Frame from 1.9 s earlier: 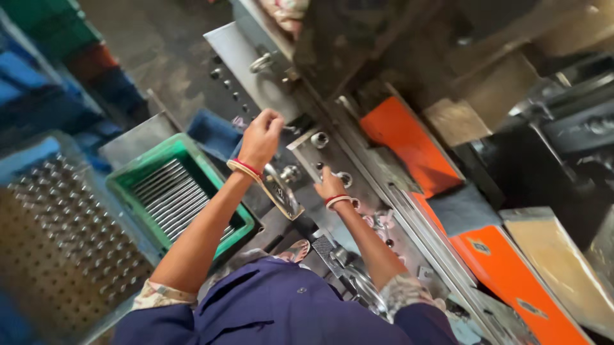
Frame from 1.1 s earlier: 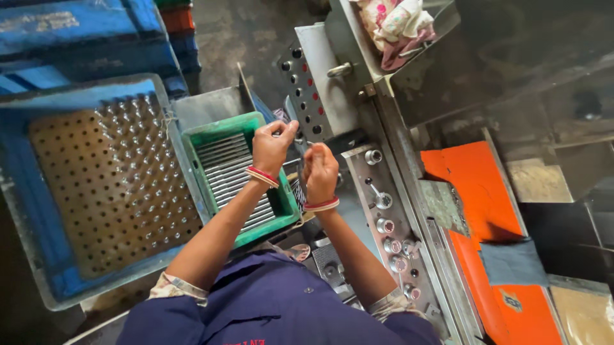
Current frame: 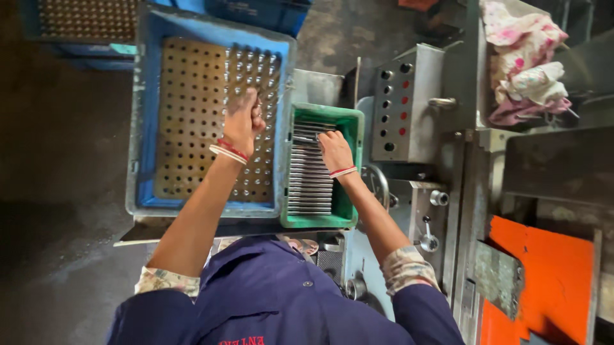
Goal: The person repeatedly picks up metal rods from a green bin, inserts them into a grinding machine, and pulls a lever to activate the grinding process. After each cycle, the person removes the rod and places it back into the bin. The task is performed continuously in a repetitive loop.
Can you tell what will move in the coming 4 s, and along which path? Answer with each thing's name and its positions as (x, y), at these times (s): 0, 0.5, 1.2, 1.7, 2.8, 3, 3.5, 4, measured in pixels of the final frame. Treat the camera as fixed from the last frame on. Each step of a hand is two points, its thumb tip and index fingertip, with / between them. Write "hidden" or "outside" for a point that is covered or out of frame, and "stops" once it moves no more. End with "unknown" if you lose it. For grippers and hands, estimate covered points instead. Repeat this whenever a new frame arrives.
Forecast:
steel rod: (324, 137) (241, 190) hidden hidden hidden hidden hidden hidden
steel rod: (305, 139) (325, 145) (364, 155) (363, 208) (373, 220) (373, 220) (379, 207) (348, 188)
small metal driving clamp: (253, 107) (230, 128) (328, 153) (356, 187) (368, 202) (368, 204) (379, 196) (368, 169)
left hand: (253, 89)/(255, 104) (233, 112)/(235, 120) (331, 134)/(336, 143) (363, 175)/(365, 185) (386, 211)/(373, 218) (386, 213)/(369, 220) (395, 207)/(378, 211) (379, 161)/(379, 163)
right hand: (318, 139)/(317, 136) (242, 196)/(243, 195) (352, 179)/(357, 180) (370, 230)/(376, 236) (380, 249)/(386, 245) (376, 248)/(381, 244) (381, 242)/(369, 257) outside

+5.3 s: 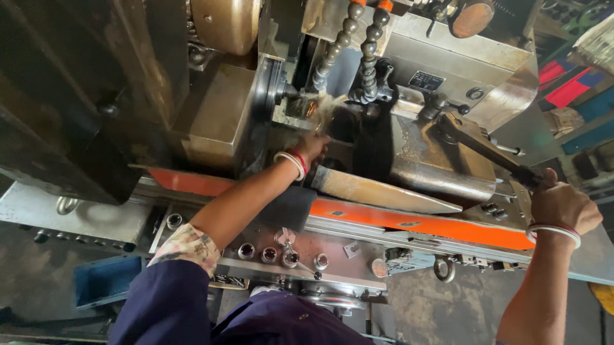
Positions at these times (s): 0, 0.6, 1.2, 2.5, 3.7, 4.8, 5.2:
long dark tailstock lever: (491, 153) (491, 150) (491, 149) (498, 154) (503, 145) (491, 144) (444, 143)
steel rod: (318, 144) (323, 156) (318, 152) (334, 137) (325, 107) (333, 97) hidden
steel rod: (326, 100) (326, 100) (326, 100) (336, 103) (336, 123) (335, 110) (324, 103)
small metal driving clamp: hidden hidden hidden (300, 97) (309, 108) (308, 95) hidden
small metal driving clamp: hidden hidden hidden hidden hidden (308, 110) (327, 94)
left hand: (330, 136)/(328, 140) (335, 139)/(334, 142) (333, 134)/(331, 135) (326, 88)/(334, 94) (317, 96)/(321, 100) (320, 88)/(326, 88) (338, 103)/(342, 102)
right hand: (551, 171)/(553, 200) (553, 171)/(557, 200) (554, 171)/(559, 199) (563, 184)/(563, 206) (569, 170)/(564, 185) (537, 181)/(563, 174) (275, 248)/(276, 236)

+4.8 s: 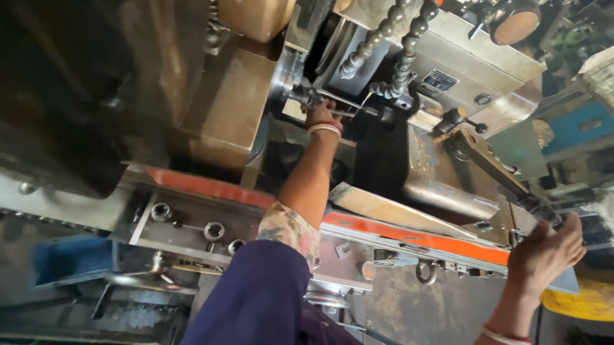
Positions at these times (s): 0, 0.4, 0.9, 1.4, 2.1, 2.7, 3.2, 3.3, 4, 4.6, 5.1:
long dark tailstock lever: (504, 177) (486, 163) stops
steel rod: (341, 113) (341, 117) (44, 246) outside outside outside outside outside hidden hidden hidden
small metal driving clamp: (311, 108) (345, 106) (9, 260) outside outside outside outside outside outside outside outside
left hand: (327, 88)/(333, 88) (357, 119)/(359, 116) (13, 246)/(17, 245) outside outside outside outside outside outside outside outside
right hand: (541, 220)/(566, 215) (267, 261)/(269, 247) (168, 262)/(168, 228) outside/(10, 341) outside outside outside outside outside outside outside

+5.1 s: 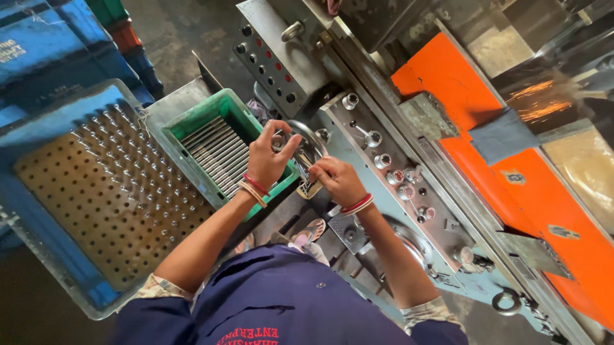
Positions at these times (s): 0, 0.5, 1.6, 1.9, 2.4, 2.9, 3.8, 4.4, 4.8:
steel rod: (297, 153) (285, 155) (216, 141) (271, 144) (538, 69) (508, 122) (505, 133) (516, 127) (539, 127)
small metal driving clamp: (279, 142) (272, 149) (215, 138) (267, 118) (557, 38) hidden hidden hidden hidden
left hand: (296, 139)/(286, 133) (288, 146)/(286, 161) (211, 127)/(215, 131) (270, 101)/(271, 103) (582, 23)/(575, 27) (554, 93)/(549, 96) (527, 131)/(525, 130) (564, 96)/(566, 95) (569, 78)/(567, 87)
right hand: (309, 170)/(312, 176) (302, 170)/(300, 162) (374, 216)/(375, 229) (430, 271)/(433, 275) outside outside outside stops

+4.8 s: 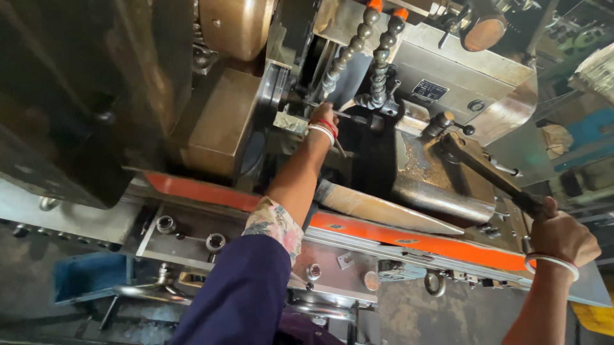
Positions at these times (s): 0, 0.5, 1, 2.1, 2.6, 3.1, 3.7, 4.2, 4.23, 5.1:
long dark tailstock lever: (494, 176) (494, 176) (493, 174) (500, 172) (499, 171) (495, 172) (456, 161) hidden hidden hidden
small control lever with black knob: (195, 239) (195, 239) (195, 239) (195, 239) (195, 239) (195, 239) (195, 239) (188, 239) (187, 239) (176, 251)
steel rod: (338, 113) (336, 112) (338, 112) (338, 141) (327, 115) (332, 111) (321, 136) (11, 287) (5, 297) outside
steel rod: (339, 146) (333, 146) (332, 146) (326, 123) (328, 111) (333, 107) hidden hidden hidden hidden
small metal driving clamp: (309, 105) (309, 105) (309, 105) (310, 126) (299, 113) (302, 113) (325, 115) (208, 206) (200, 213) outside
small metal driving clamp: hidden hidden hidden (313, 118) (306, 101) (307, 100) hidden hidden hidden hidden
left hand: (329, 94)/(334, 101) (322, 90)/(326, 97) (329, 97)/(329, 110) (339, 127)/(335, 126) (309, 95)/(312, 97) (310, 94)/(313, 93) (342, 125)/(345, 119) (27, 264)/(32, 258) (23, 275)/(30, 271) outside
right hand: (550, 200)/(552, 226) (553, 206)/(554, 228) (554, 205)/(555, 229) (562, 199)/(557, 216) (565, 200)/(562, 217) (547, 204)/(559, 219) (297, 262)/(294, 259) (165, 261)/(167, 246) (161, 262)/(164, 249) outside

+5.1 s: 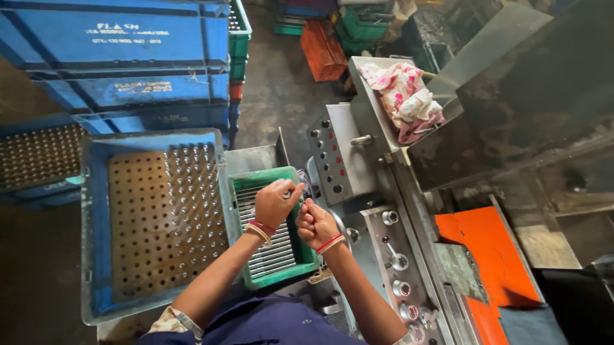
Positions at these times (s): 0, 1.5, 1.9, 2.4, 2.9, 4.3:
steel rod: (301, 199) (194, 270) (180, 274) (178, 281) hidden hidden
steel rod: hidden (201, 260) (189, 265) (186, 270) (188, 225) (314, 267)
small metal driving clamp: (287, 195) (164, 217) (158, 233) (158, 237) (217, 229) (301, 248)
left hand: (302, 187)/(293, 192) (160, 201)/(166, 207) (158, 215)/(164, 221) (158, 220)/(166, 224) (218, 223)/(224, 218) (321, 252)/(311, 259)
right hand: (310, 200)/(306, 211) (195, 269)/(192, 266) (174, 279)/(179, 274) (178, 282)/(174, 282) (206, 239)/(208, 231) (322, 292)/(324, 285)

